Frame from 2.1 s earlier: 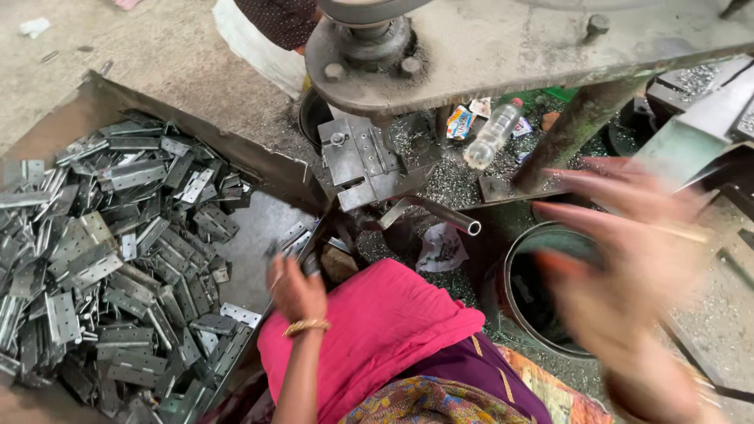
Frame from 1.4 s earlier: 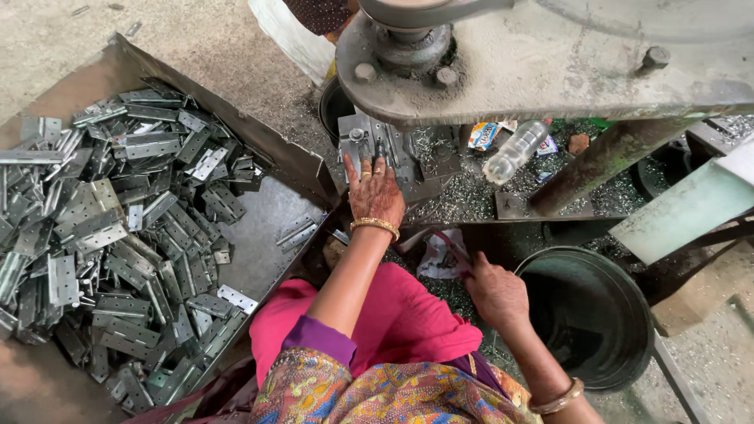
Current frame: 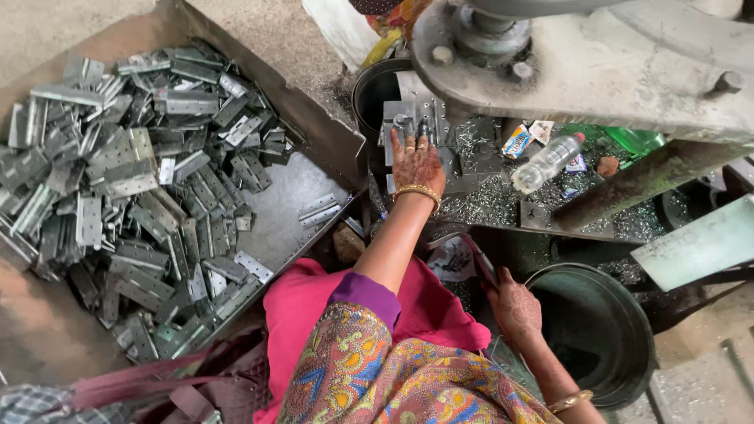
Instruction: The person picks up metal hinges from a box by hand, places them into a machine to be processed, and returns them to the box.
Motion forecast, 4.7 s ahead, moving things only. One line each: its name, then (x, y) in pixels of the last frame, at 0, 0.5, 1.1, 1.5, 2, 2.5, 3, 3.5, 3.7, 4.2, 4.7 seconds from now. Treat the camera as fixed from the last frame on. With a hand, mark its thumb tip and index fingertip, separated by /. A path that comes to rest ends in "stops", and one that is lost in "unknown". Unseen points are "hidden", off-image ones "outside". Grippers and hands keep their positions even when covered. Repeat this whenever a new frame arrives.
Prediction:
curved metal machine lever: (474, 245) (483, 216) (488, 228) (483, 210) (493, 223) (484, 225) (481, 235) (469, 218) (479, 217) (477, 243) (476, 244)
steel hinge: (424, 124) (459, 130) (459, 130) (459, 130) (459, 130) hidden hidden hidden hidden hidden hidden
steel hinge: (319, 212) (319, 212) (326, 213) (355, 186) (471, 159) (477, 162) (462, 159) (453, 150) (455, 147) (442, 145) (443, 140)
left hand: (440, 160)/(433, 142) (325, 211)/(325, 189) (326, 216)/(325, 207) (336, 197)/(342, 181) (447, 196)/(446, 185) (437, 217)/(425, 190) (439, 208)/(430, 191) (435, 192)/(430, 180) (442, 175)/(435, 160) (432, 166)/(433, 161) (441, 180)/(438, 173)
right hand: (487, 284)/(502, 273) (510, 221)/(523, 212) (526, 230)/(534, 215) (503, 217)/(517, 208) (489, 231)/(504, 228) (480, 242)/(495, 225) (473, 255)/(494, 245) (466, 253)/(491, 224) (485, 247)/(499, 219) (485, 282)/(502, 266) (484, 283)/(498, 274)

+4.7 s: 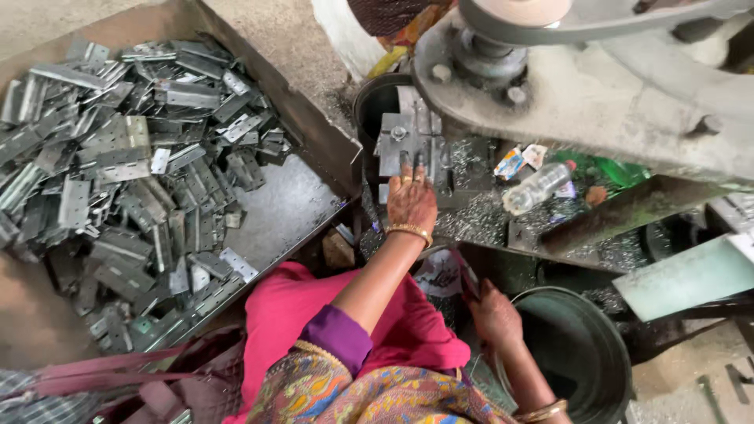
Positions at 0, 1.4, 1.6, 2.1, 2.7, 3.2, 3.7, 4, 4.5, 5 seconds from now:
curved metal machine lever: (458, 256) (464, 243) (462, 241) (465, 234) (463, 232) (463, 251) (463, 238) (468, 254) (464, 248) (462, 253)
steel hinge: (424, 155) (420, 130) (426, 130) (443, 190) (429, 181) (424, 160) (422, 152) (427, 153) (428, 144) (406, 133)
left hand: (425, 192)/(423, 184) (422, 158)/(414, 137) (435, 166)/(428, 158) (442, 218)/(440, 200) (432, 203)/(429, 191) (429, 188)/(425, 174) (427, 176)/(421, 167) (433, 183)/(432, 175) (435, 175)/(429, 168) (420, 167)/(416, 152)
right hand: (466, 294)/(480, 285) (477, 280)/(489, 264) (477, 279)/(492, 269) (474, 254)/(484, 244) (464, 253)/(478, 239) (470, 284)/(485, 277) (472, 272)/(487, 263) (469, 291)/(485, 285) (471, 283)/(488, 275) (473, 289)/(487, 277)

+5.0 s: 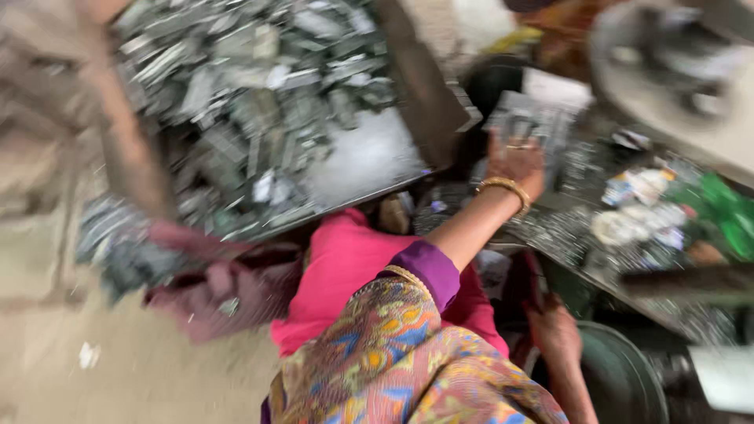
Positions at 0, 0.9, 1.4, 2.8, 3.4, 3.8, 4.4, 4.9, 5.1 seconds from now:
curved metal machine lever: (530, 265) (561, 234) (573, 242) (564, 242) (545, 249) (549, 249) (539, 259) (531, 270) (538, 257)
steel hinge: (536, 124) (577, 125) (577, 125) (577, 125) (577, 125) (577, 125) hidden hidden hidden
steel hinge: hidden hidden (276, 200) (550, 176) (555, 150) (561, 145) (543, 136) (549, 140) (550, 141)
left hand: (536, 162)/(537, 147) (360, 181)/(350, 162) (303, 192)/(257, 194) (551, 203)/(542, 189) (554, 177)/(544, 164) (553, 174)/(546, 161) (534, 158)/(527, 150) (543, 176)/(543, 161) (543, 173)/(538, 162)
right hand: (528, 304)/(545, 299) (609, 258)/(607, 256) (607, 258)/(605, 259) (563, 257)/(586, 249) (543, 281)/(563, 283) (547, 282)/(567, 282) (534, 293)/(553, 290) (525, 306)/(541, 309) (539, 291)/(557, 294)

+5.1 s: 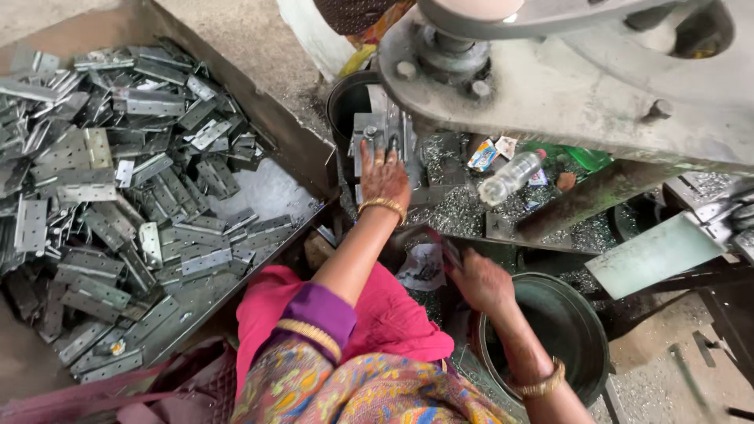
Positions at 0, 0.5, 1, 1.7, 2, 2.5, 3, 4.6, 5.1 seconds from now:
curved metal machine lever: (438, 239) (444, 229) (450, 232) (442, 221) (445, 244) (449, 245) (445, 229) (475, 232) (431, 214)
steel hinge: (396, 139) (398, 129) (433, 155) (394, 160) (395, 160) (397, 158) (390, 142) (398, 133) (398, 133)
steel hinge: hidden hidden hidden hidden hidden hidden hidden (283, 219) (382, 176)
left hand: (402, 169)/(396, 160) (412, 166)/(403, 150) (437, 158)/(435, 149) (410, 177)/(403, 167) (409, 175)/(405, 167) (414, 182)/(410, 178) (415, 160)/(405, 147) (298, 225)/(290, 214) (381, 201)/(379, 191)
right hand: (452, 269)/(468, 262) (462, 252)/(470, 237) (456, 231)/(465, 222) (452, 242)/(472, 231) (452, 277)/(467, 267) (454, 278)/(471, 266) (462, 267)/(479, 255) unknown

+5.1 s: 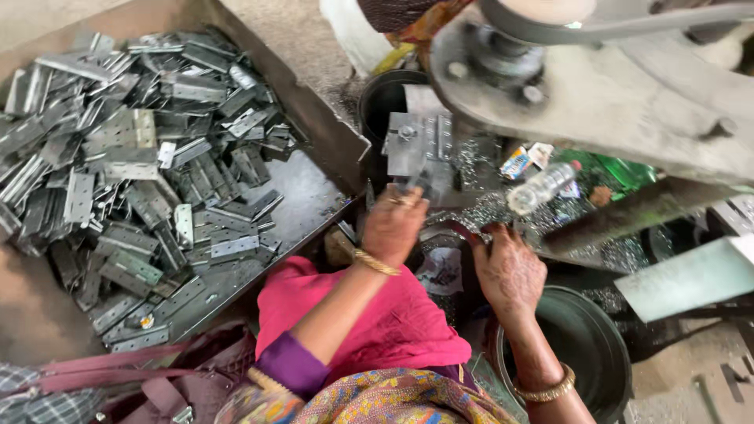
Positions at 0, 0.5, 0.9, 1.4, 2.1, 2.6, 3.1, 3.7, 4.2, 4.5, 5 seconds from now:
curved metal machine lever: (459, 230) (471, 241) (467, 265) (473, 248) (472, 266) (475, 255) (476, 246) (473, 242) (468, 258) (470, 266) (474, 256)
steel hinge: (421, 184) (449, 179) (443, 169) (452, 161) (452, 148) (455, 125) (470, 186) (445, 178) (441, 173) (446, 159) (448, 150)
left hand: (416, 207)/(416, 197) (455, 209)/(444, 201) (447, 203)/(442, 196) (452, 191)/(445, 181) (451, 175)/(445, 164) (455, 161)/(448, 150) (473, 209)/(479, 197) (456, 203)/(450, 191) (449, 200)/(445, 183) (453, 188)/(450, 175) (453, 190)/(450, 178)
right hand: (474, 238)/(490, 232) (475, 255)/(493, 240) (473, 300)/(488, 302) (481, 282)/(498, 280) (475, 295)/(492, 293) (478, 284)/(493, 283) (498, 250)/(509, 244) (485, 255)/(502, 245) (476, 288)/(494, 285) (479, 295)/(494, 295) (482, 287)/(500, 286)

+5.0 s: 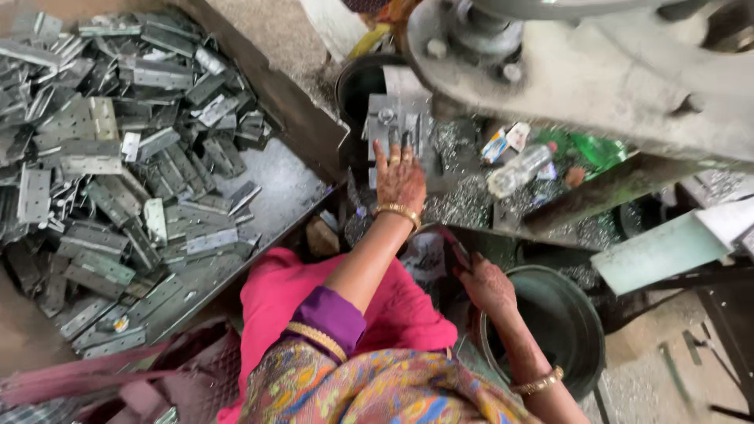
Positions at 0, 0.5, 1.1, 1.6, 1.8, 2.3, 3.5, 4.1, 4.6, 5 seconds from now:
curved metal machine lever: (448, 236) (448, 243) (454, 227) (435, 233) (429, 220) (436, 213) (440, 225) stops
steel hinge: (411, 133) (412, 150) (421, 127) (409, 119) stops
steel hinge: hidden hidden hidden hidden hidden (229, 209) (408, 167) (409, 147) (409, 135) (406, 136)
left hand: (420, 174)/(415, 161) (416, 177)/(411, 163) (427, 164)/(422, 149) (340, 185)/(338, 169) (225, 209)/(221, 194) (238, 219)/(240, 203) (416, 189)/(412, 179) (416, 169)/(410, 160) (412, 161)/(406, 156) (407, 162)/(401, 154)
right hand: (457, 267)/(474, 264) (456, 271)/(474, 265) (464, 261)/(481, 255) (459, 250)/(475, 232) (464, 224)/(479, 215) (456, 221)/(468, 213) (446, 239)/(461, 219) (455, 264)/(469, 258) (450, 262)/(468, 253) (450, 260)/(465, 250)

